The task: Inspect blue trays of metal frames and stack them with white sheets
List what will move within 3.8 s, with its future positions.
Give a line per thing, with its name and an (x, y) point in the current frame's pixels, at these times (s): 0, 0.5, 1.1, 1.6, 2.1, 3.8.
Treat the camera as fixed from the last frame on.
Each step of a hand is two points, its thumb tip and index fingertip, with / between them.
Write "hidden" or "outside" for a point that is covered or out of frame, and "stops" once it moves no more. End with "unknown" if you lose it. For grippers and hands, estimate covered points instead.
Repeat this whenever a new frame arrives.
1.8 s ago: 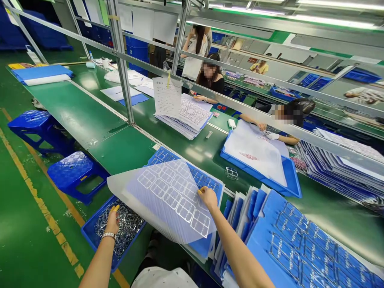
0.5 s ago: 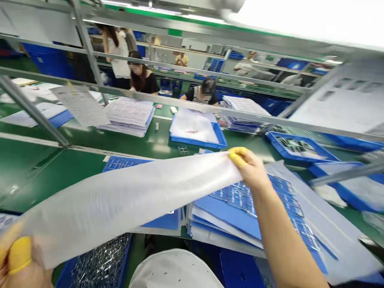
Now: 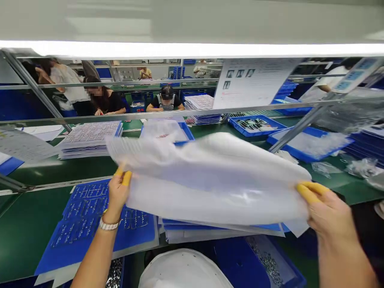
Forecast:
translucent white sheet with frame imprints: (210, 179) (220, 187) (213, 187) (220, 187) (208, 181) (208, 181)
blue tray of metal frames: (96, 220) (96, 220) (96, 220) (96, 220) (113, 214) (105, 203)
left hand: (130, 173)/(125, 161) (163, 165)/(162, 158) (163, 173)/(161, 165) (160, 181)/(159, 173) (68, 225)/(71, 221) (27, 230)/(31, 227)

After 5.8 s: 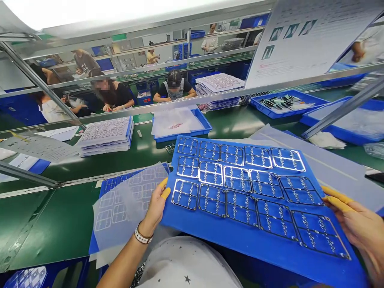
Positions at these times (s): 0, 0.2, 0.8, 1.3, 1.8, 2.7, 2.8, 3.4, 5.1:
blue tray of metal frames: (246, 196) (247, 196) (232, 192) (214, 186) (204, 186) (187, 186) (187, 187) (173, 188) (184, 197)
left hand: (172, 186)/(172, 177) (174, 187)/(173, 177) (162, 186)/(161, 178) (149, 184)/(148, 177) (140, 184)/(140, 178) (127, 188)/(126, 184) (126, 189)/(125, 184) (117, 191)/(114, 189) unknown

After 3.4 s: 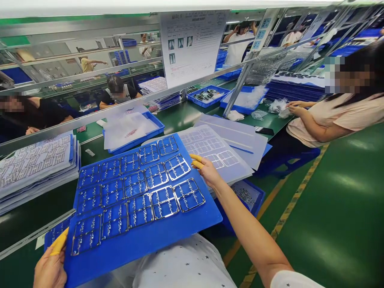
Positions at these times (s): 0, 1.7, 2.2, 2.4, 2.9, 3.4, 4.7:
blue tray of metal frames: (137, 198) (147, 203) (155, 200) (155, 200) (159, 199) (168, 197) (187, 195)
right hand: (191, 162)/(189, 156) (207, 171)/(204, 165) (213, 171)/(210, 164) (212, 170)/(209, 163) (213, 168)/(211, 161) (221, 167)/(219, 162) unknown

